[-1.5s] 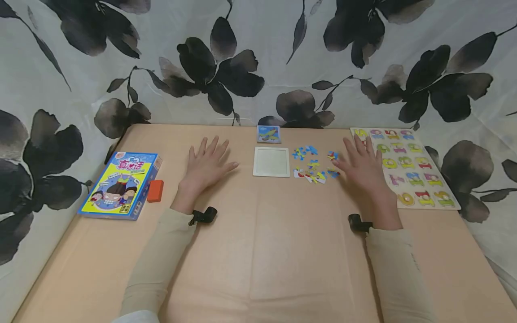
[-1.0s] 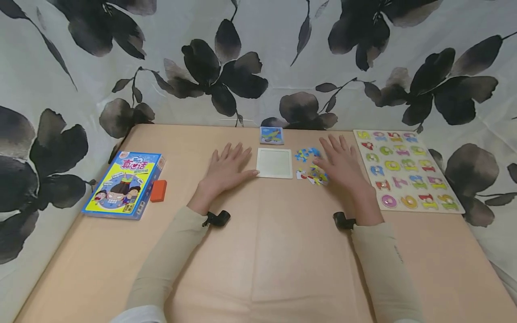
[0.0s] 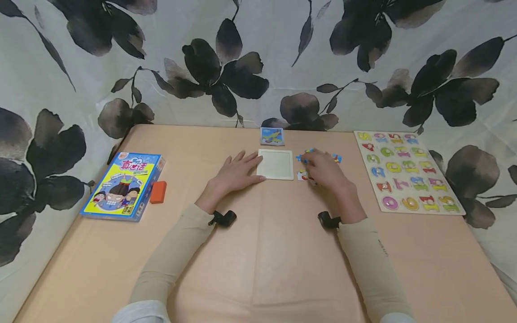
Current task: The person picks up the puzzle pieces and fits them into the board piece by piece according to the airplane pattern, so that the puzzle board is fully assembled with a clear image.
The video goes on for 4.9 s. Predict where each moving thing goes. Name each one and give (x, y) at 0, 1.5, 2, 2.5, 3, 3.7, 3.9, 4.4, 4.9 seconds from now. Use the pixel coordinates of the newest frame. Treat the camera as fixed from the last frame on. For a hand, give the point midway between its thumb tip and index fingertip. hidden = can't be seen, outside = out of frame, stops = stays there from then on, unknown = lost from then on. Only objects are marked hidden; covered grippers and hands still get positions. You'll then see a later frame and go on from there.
blue corner puzzle piece: hidden (300, 150) (284, 155) (274, 157) (269, 158) stops
right hand: (303, 162) (298, 150) (283, 151) (275, 153) (270, 157) (268, 155) (268, 155) (268, 158) (276, 157)

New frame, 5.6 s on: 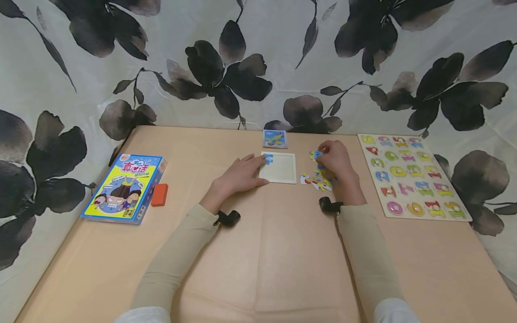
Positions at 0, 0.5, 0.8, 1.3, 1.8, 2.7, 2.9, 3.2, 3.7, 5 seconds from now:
blue edge puzzle piece: (317, 154) (317, 155) (317, 155) (315, 146) (286, 152) (275, 159) (274, 159) (274, 158) (278, 159) (279, 158)
right hand: (319, 153) (317, 154) (318, 155) (316, 145) (288, 151) (277, 157) (277, 157) (279, 158) (283, 160) (308, 157)

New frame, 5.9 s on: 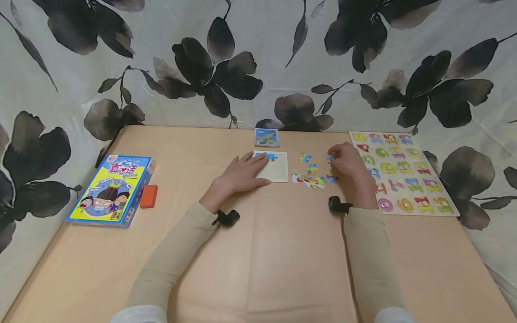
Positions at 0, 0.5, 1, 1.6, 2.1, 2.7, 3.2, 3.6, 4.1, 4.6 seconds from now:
blue and red puzzle piece: (331, 159) (331, 157) (306, 152) (281, 155) stops
right hand: (331, 158) (329, 157) (304, 151) (280, 153) (278, 155) (279, 158) (278, 161) (279, 161) (296, 152) (308, 153)

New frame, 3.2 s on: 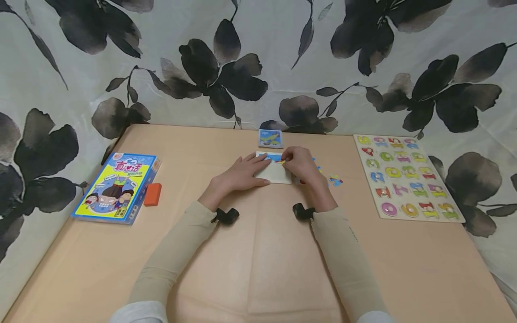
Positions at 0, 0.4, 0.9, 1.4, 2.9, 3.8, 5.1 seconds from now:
right hand: (282, 162) (282, 162) (300, 153) (311, 154) (323, 178) (321, 172) (304, 161)

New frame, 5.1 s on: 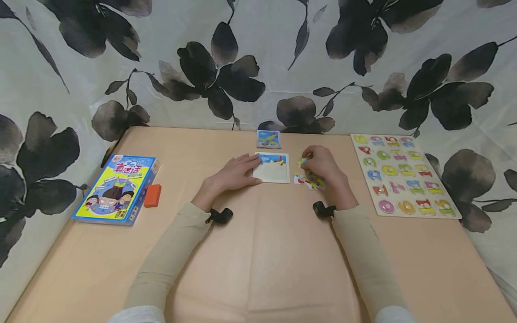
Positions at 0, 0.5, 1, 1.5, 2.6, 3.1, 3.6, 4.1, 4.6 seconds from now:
blue puzzle piece with yellow patches: (304, 161) (291, 162) (274, 166) (267, 167) stops
right hand: (301, 161) (293, 161) (272, 164) (268, 165) (265, 165) (267, 166) (275, 164) (309, 167) (313, 171)

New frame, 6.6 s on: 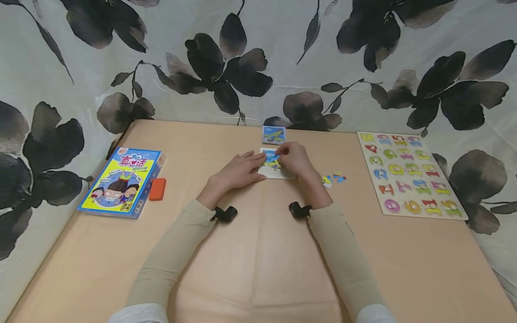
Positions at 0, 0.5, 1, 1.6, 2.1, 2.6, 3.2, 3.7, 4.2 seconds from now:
blue puzzle piece with yellow tab: (339, 177) (339, 177) (339, 177) (339, 177) (339, 177) (339, 177) (338, 175) (332, 171) (322, 155)
right hand: (276, 156) (275, 156) (276, 157) (279, 158) (306, 157) (335, 175) (336, 176) (332, 173) (320, 156)

